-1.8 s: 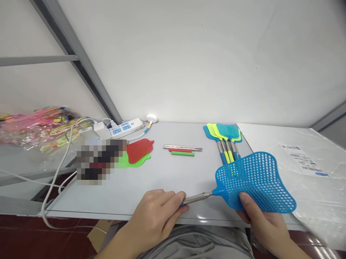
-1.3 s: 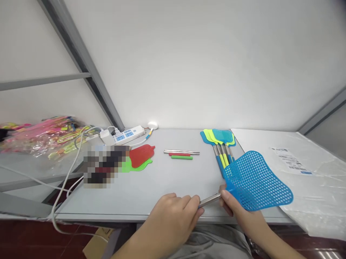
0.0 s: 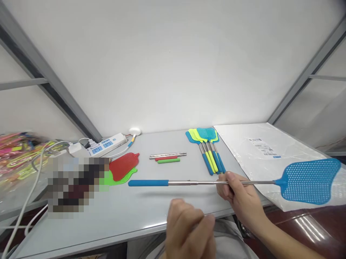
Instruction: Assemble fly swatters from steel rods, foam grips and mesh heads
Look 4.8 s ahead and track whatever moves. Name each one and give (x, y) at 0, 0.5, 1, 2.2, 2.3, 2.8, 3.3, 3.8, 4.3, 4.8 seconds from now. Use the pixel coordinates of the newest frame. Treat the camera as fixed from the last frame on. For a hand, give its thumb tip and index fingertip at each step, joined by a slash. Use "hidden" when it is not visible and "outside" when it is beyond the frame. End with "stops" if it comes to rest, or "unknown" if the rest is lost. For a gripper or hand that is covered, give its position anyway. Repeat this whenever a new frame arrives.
blue telescopic fly swatter: (238, 183) (219, 195) (215, 184) (228, 175) (231, 178) (228, 170) (233, 175) (217, 179) (216, 179) (212, 180)
left hand: (202, 215)/(212, 213) (172, 186)/(184, 200) (75, 211)/(107, 213) (141, 189)/(155, 202) (153, 187)/(164, 195) (127, 186)/(136, 183) (156, 184)/(157, 184) (155, 191)/(158, 191) (155, 191)/(161, 190) (153, 196)/(157, 189)
right hand: (227, 174)/(227, 197) (216, 185)/(226, 209) unknown

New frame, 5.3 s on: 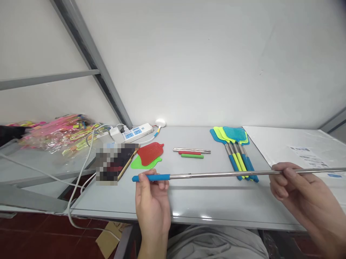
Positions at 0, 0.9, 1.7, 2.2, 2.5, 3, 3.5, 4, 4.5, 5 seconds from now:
blue telescopic fly swatter: (259, 173) (263, 171) (255, 166) (242, 171) (242, 168) (246, 176) (250, 157) (234, 143) (239, 146) (238, 146)
left hand: (141, 174)/(152, 174) (137, 175)/(147, 177) (156, 174)/(163, 179) (148, 175)/(159, 181) (154, 173)/(163, 180) (198, 183)/(203, 185) (255, 205)/(250, 198) (209, 178)/(209, 169) (184, 171)/(183, 167) (184, 172)/(185, 169)
right hand: (282, 169)/(276, 168) (286, 164)/(278, 164) (303, 151)/(290, 156) (324, 163)/(281, 158) (300, 165)/(297, 163) (245, 177)/(236, 177) (245, 171)/(243, 186) (248, 159)/(244, 156) (250, 156)/(247, 154) (245, 157)/(243, 155)

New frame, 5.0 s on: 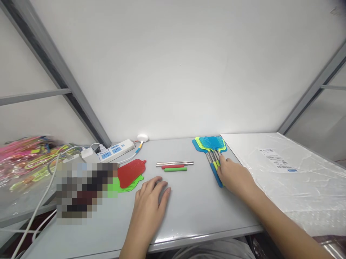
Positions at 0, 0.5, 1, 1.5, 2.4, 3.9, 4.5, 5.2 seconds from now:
telescopic steel rod: (174, 163) (174, 163) (174, 163) (176, 164) (218, 167) (224, 180) (220, 181) (224, 182)
green foam grip: (176, 170) (176, 170) (174, 180) (176, 191) (166, 186) (176, 193) (172, 198) (172, 198)
red foam grip: (173, 166) (173, 166) (173, 166) (173, 166) (173, 166) (173, 166) (178, 190) (185, 196)
left hand: (168, 190)/(169, 186) (172, 188)/(172, 181) (175, 189)/(175, 177) (176, 192)/(179, 194) (167, 189)/(171, 183) (178, 192)/(181, 181) (180, 192)/(181, 193) (188, 199)/(189, 202)
right hand: (224, 166)/(222, 163) (209, 165)/(209, 167) (187, 162)/(187, 164) (186, 162)/(188, 165) (233, 154)/(229, 157) (243, 176)/(239, 175) (236, 175)/(232, 175) (243, 175)/(238, 176)

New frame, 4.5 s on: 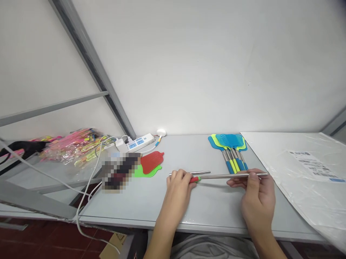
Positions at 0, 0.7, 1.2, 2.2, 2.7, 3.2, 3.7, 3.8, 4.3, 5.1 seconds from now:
telescopic steel rod: (234, 176) (237, 178) (235, 178) (237, 183) (236, 189) (218, 190) (210, 206) (209, 206) (203, 194) (142, 175)
red foam grip: (191, 181) (197, 186) (198, 185) (198, 186) (201, 189) (193, 197) (179, 208) (180, 209) (186, 197) (118, 192)
left hand: (193, 182)/(194, 184) (200, 189)/(201, 192) (199, 187)/(202, 191) (199, 187)/(202, 189) (204, 192)/(206, 192) (178, 184)/(191, 177) (150, 181)/(179, 187) (150, 183)/(179, 189) (184, 186)/(191, 190) (136, 183)/(142, 185)
right hand: (252, 173)/(248, 173) (260, 173)/(254, 174) (257, 173)/(252, 174) (263, 178)/(258, 179) (261, 187)/(256, 188) (243, 181)/(234, 183) (234, 198)/(224, 204) (234, 198)/(223, 205) (217, 188)/(207, 190) (152, 177)/(149, 153)

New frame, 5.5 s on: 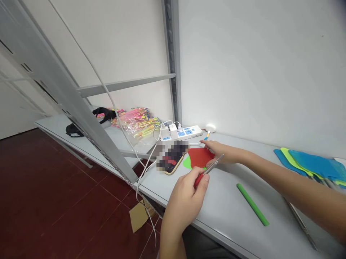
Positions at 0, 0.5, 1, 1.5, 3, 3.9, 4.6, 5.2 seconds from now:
telescopic steel rod: (209, 170) (219, 173) (296, 216) (320, 243) (310, 236) (315, 222) (259, 204) outside
red foam grip: (198, 181) (208, 185) (275, 222) (299, 243) hidden (272, 217) (209, 195) (245, 199)
red mesh swatter head: (200, 157) (234, 141) outside outside outside outside hidden hidden
left hand: (207, 175)/(209, 183) (220, 180)/(219, 189) (301, 227)/(293, 242) (329, 254)/outside (311, 243)/outside (286, 225)/(278, 219) (244, 199)/(253, 200) (298, 220)/(303, 229)
right hand: (207, 167)/(200, 141) (235, 141)/(239, 150) outside outside outside outside outside outside

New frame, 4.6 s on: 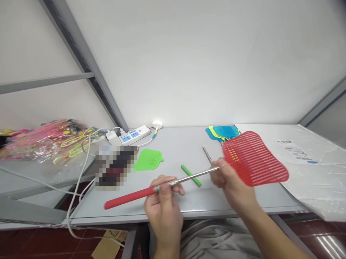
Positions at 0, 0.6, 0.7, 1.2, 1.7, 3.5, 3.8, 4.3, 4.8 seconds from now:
telescopic steel rod: (176, 182) (228, 185) (226, 183) (243, 175) (246, 186) (204, 181) (212, 181) (200, 179) (201, 174)
red foam grip: (130, 197) (172, 182) (167, 177) (132, 184) (148, 184) (107, 181) (157, 180) (150, 178) (154, 177)
red mesh swatter head: (253, 159) outside outside hidden hidden outside (337, 180) (330, 170) (296, 164)
left hand: (163, 184)/(172, 181) (203, 179)/(209, 183) (196, 176)/(202, 180) (163, 179)/(173, 178) (173, 182)/(183, 182) unknown
right hand: (218, 160)/(225, 181) (236, 172)/(241, 193) (232, 174)/(240, 196) (299, 156)/(301, 181) (239, 172)/(251, 194) (326, 164)/(301, 157) (262, 169)/(236, 166) (280, 169)/(241, 158) (289, 164)/(282, 170)

